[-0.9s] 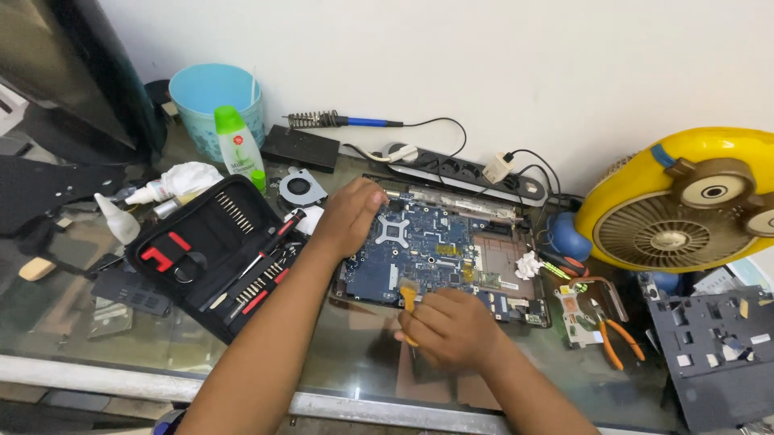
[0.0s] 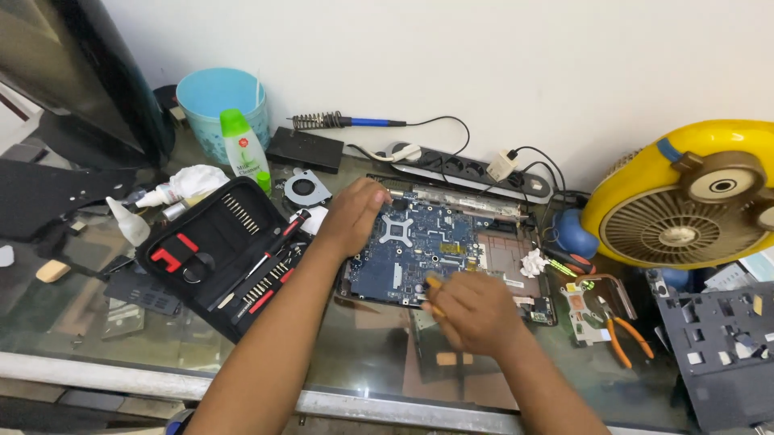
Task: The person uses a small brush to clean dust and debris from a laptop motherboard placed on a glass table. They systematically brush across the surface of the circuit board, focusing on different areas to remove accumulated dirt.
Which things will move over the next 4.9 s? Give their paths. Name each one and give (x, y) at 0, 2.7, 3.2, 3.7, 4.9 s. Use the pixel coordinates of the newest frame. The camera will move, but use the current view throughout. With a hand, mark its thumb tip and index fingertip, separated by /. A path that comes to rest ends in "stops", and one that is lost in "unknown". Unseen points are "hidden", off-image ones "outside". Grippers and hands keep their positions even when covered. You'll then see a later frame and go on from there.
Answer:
small orange-handled brush: (437, 300) (446, 292) (450, 283) (444, 293) (449, 298)
right hand: (430, 309)/(435, 304) (449, 314)/(447, 301) (446, 311)/(448, 298) (443, 321)/(444, 307) (451, 314)/(447, 303)

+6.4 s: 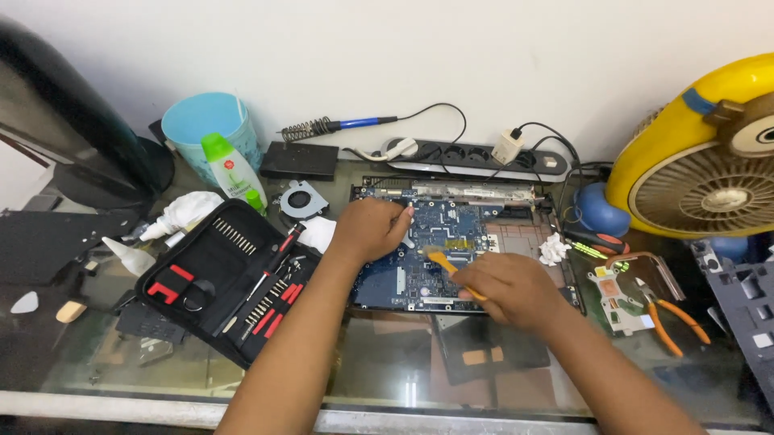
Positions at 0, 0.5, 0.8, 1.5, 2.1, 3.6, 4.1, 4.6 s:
small orange-handled brush: (455, 272) (454, 274) (450, 272) (455, 265) (458, 274) (463, 274) (469, 280) (469, 284)
right hand: (459, 292)/(452, 280) (460, 291)/(453, 278) (457, 292)/(451, 278) (457, 290)/(453, 275) (459, 294)/(454, 280) (463, 295)/(458, 288) (472, 309)/(465, 298) (466, 310)/(466, 302)

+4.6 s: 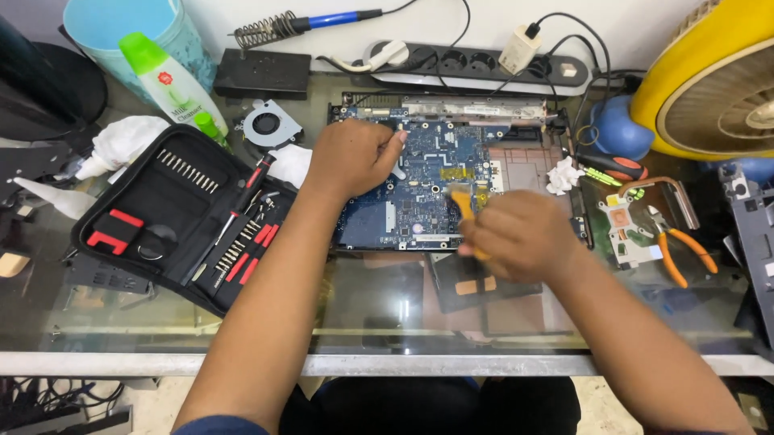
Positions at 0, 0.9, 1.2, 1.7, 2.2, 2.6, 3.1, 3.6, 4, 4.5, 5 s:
small orange-handled brush: (468, 217) (494, 208) (512, 197) (495, 214) (510, 190) (520, 177) (531, 166) (538, 152) (550, 146) (563, 143) (559, 141)
right hand: (465, 248)/(464, 238) (484, 223)/(493, 210) (503, 210)/(503, 200) (501, 213)/(495, 212) (528, 167)/(513, 183) (534, 158)/(523, 175) (544, 150)/(532, 163) (543, 131)/(541, 146) (555, 124)/(552, 142) (571, 120)/(579, 134) (565, 121)/(567, 131)

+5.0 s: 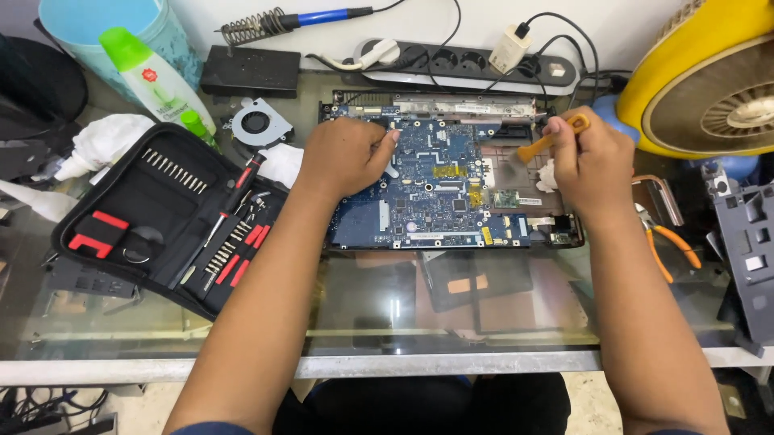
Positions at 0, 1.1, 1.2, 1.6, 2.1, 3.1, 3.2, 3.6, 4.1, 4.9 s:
small orange-handled brush: (549, 140) (552, 147) (561, 138) (560, 169) (591, 156) (534, 150) (531, 148) (557, 139) (537, 164) (533, 160)
small crumpled white tissue: (547, 176) (547, 176) (547, 176) (551, 181) (587, 164) hidden hidden hidden hidden hidden
right hand: (555, 121)/(557, 131) (553, 129)/(557, 141) (561, 125)/(567, 134) (552, 197)/(555, 170) (594, 169)/(604, 165) (543, 130)/(545, 137) (540, 129)/(540, 136) (553, 122)/(563, 133) (542, 134)/(548, 158) (536, 140)/(544, 152)

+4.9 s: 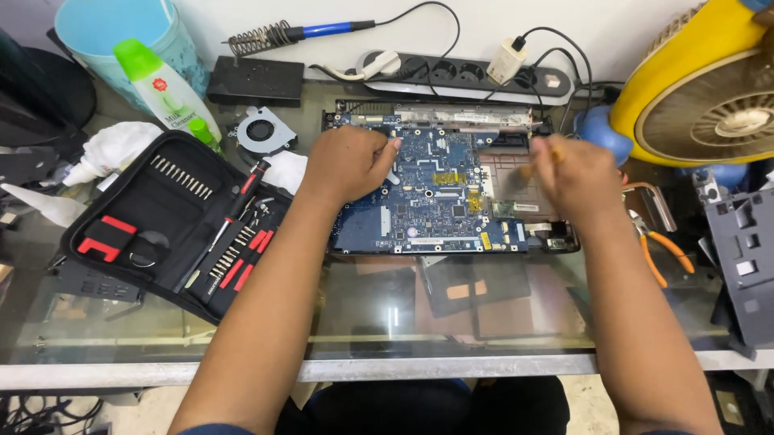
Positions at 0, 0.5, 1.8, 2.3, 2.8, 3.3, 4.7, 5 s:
small orange-handled brush: (532, 168) (547, 159) (509, 178) (513, 176) (524, 168) (526, 171) (543, 171) (533, 161)
right hand: (535, 149)/(542, 160) (545, 142)/(552, 156) (507, 162)/(516, 173) (512, 164)/(518, 173) (519, 160)/(526, 166) (528, 153)/(533, 169) (544, 146)/(553, 164) (524, 144)/(530, 149)

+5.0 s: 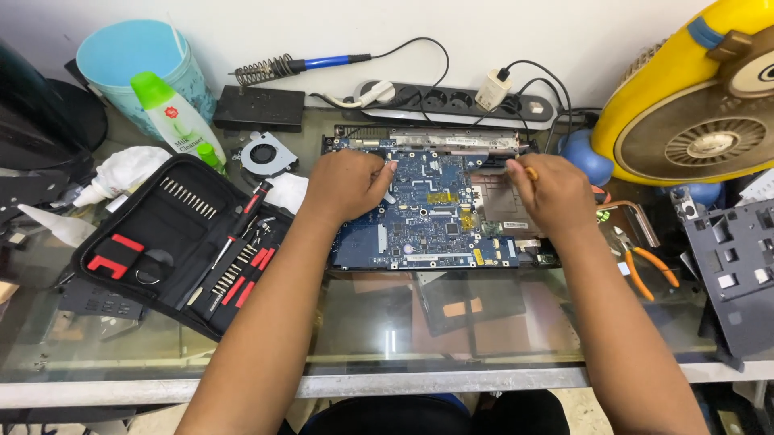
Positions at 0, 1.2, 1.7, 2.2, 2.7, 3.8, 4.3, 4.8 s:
small orange-handled brush: (520, 181) (511, 188) (521, 184) (498, 198) (507, 193) (501, 196) (521, 183) (508, 196)
right hand: (511, 166)/(516, 170) (513, 175)/(517, 183) (517, 170)/(525, 178) (499, 185)/(505, 188) (504, 186)/(509, 191) (497, 188)/(504, 194) (520, 174)/(528, 184) (512, 178)/(518, 189)

